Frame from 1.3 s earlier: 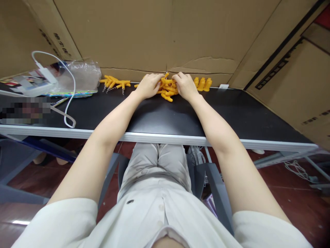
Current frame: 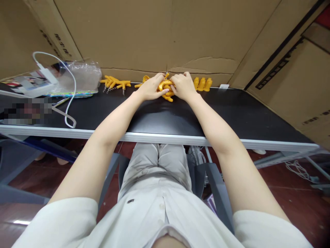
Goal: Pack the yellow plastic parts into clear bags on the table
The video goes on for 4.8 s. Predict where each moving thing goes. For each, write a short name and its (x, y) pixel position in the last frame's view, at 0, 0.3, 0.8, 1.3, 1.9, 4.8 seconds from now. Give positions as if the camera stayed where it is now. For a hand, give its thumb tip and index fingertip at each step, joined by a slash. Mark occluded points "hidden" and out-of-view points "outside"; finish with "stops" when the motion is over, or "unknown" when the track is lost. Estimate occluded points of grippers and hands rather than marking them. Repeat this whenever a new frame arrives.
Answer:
yellow T-handle corkscrew: (164, 84) (164, 84) (162, 81) (162, 84) (156, 84) hidden
yellow plastic corkscrew sleeve: (174, 83) (173, 83) (172, 83) (171, 83) (166, 80) (196, 81)
left hand: (170, 92)/(167, 82) (166, 88)/(167, 82) (160, 85)/(163, 80) (158, 88)/(159, 84) (163, 89)/(155, 90) (134, 82)/(130, 89)
right hand: (172, 84)/(169, 83) (170, 84)/(169, 84) (166, 79)/(166, 81) (167, 84)/(165, 82) (168, 76)/(163, 80) (184, 90)/(182, 90)

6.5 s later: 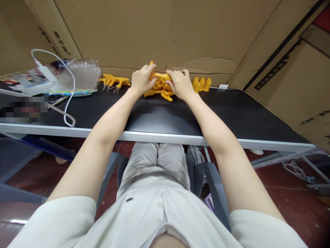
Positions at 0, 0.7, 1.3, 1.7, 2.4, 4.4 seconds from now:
yellow T-handle corkscrew: (154, 73) (159, 79) (163, 85) (159, 89) (156, 87) (118, 78)
yellow plastic corkscrew sleeve: (168, 77) (170, 81) (172, 81) (171, 81) (183, 73) (201, 86)
left hand: (153, 81)/(157, 71) (154, 84)/(158, 74) (160, 91)/(159, 91) (162, 91)/(159, 96) (159, 86)/(156, 92) (136, 85)/(126, 81)
right hand: (166, 80)/(163, 73) (170, 84)/(166, 78) (176, 81)/(169, 76) (175, 82)/(167, 76) (182, 76)/(180, 71) (194, 91)/(198, 84)

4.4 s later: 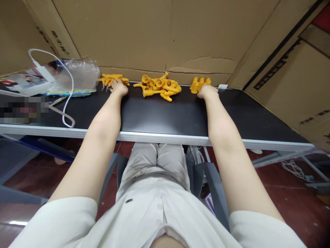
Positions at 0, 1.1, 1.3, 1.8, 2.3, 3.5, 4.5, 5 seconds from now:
yellow T-handle corkscrew: (171, 84) (171, 83) (171, 75) (158, 80) (160, 82) (156, 83) (134, 69) (122, 75)
yellow plastic corkscrew sleeve: hidden (180, 75) (182, 62) (156, 63) (169, 82) (168, 76) (214, 81) (208, 86)
left hand: (135, 85)/(125, 81) (130, 75)/(127, 83) (139, 69)/(138, 71) (163, 79)/(160, 84) (156, 86)/(158, 85) (165, 85)/(154, 89) (140, 62)/(140, 66) (124, 79)/(125, 73)
right hand: (193, 90)/(197, 83) (175, 84)/(175, 85) (175, 79)/(174, 78) (162, 85)/(159, 86) (167, 85)/(164, 81) (172, 76)/(166, 72) (211, 83)/(213, 80) (207, 91)/(205, 88)

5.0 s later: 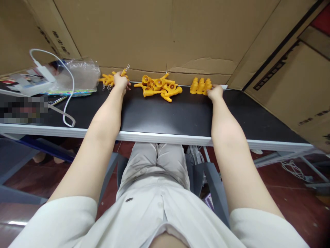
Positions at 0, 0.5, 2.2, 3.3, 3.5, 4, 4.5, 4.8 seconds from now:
yellow T-handle corkscrew: hidden hidden hidden hidden (166, 68) (159, 78) stops
right hand: (207, 91)/(206, 89) (209, 90)/(211, 86) (171, 90)/(167, 84) (165, 82)/(161, 79) (176, 78)/(169, 73) (173, 79)/(164, 76) (170, 83)/(166, 80) (168, 81)/(166, 80)

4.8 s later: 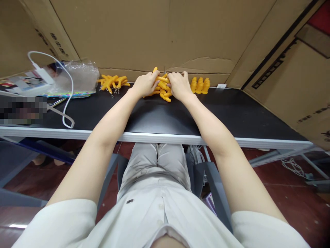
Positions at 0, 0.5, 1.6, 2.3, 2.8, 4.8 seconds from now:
yellow T-handle corkscrew: (158, 76) (159, 81) (159, 78) (162, 86) (140, 62) (112, 70)
yellow plastic corkscrew sleeve: (169, 81) hidden (168, 78) (171, 77) (214, 69) (212, 83)
left hand: (159, 83)/(161, 75) (159, 85)/(158, 80) (160, 82)/(161, 77) (165, 82)/(160, 90) (139, 60)/(148, 62) (140, 73)/(136, 78)
right hand: (167, 81)/(164, 80) (169, 81)/(164, 80) (171, 77)/(167, 79) (173, 71)/(166, 75) (211, 70)/(213, 68) (207, 93)/(208, 90)

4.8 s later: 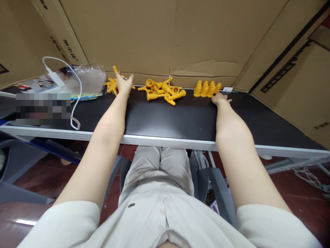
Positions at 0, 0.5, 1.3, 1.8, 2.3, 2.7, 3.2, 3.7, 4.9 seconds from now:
yellow T-handle corkscrew: (119, 74) (115, 79) (118, 84) hidden hidden hidden hidden hidden hidden
yellow T-handle corkscrew: hidden hidden hidden hidden (176, 89) (180, 88) (174, 87) (167, 86) (165, 89)
yellow plastic corkscrew sleeve: hidden hidden hidden (166, 88) (168, 88) (173, 79) (177, 79) (182, 79) (175, 89)
left hand: (146, 77)/(141, 82) (133, 87)/(125, 77) (136, 86)/(127, 86) (137, 80)/(124, 84) (138, 78)/(130, 91) (136, 86)/(125, 84) (163, 83)/(165, 73) (169, 89)/(171, 88) (162, 93)/(162, 91)
right hand: (213, 97)/(213, 94) (213, 95)/(213, 93) (209, 77)/(204, 76) (169, 92)/(171, 93) (171, 95)/(175, 95) (175, 84)/(181, 87) unknown

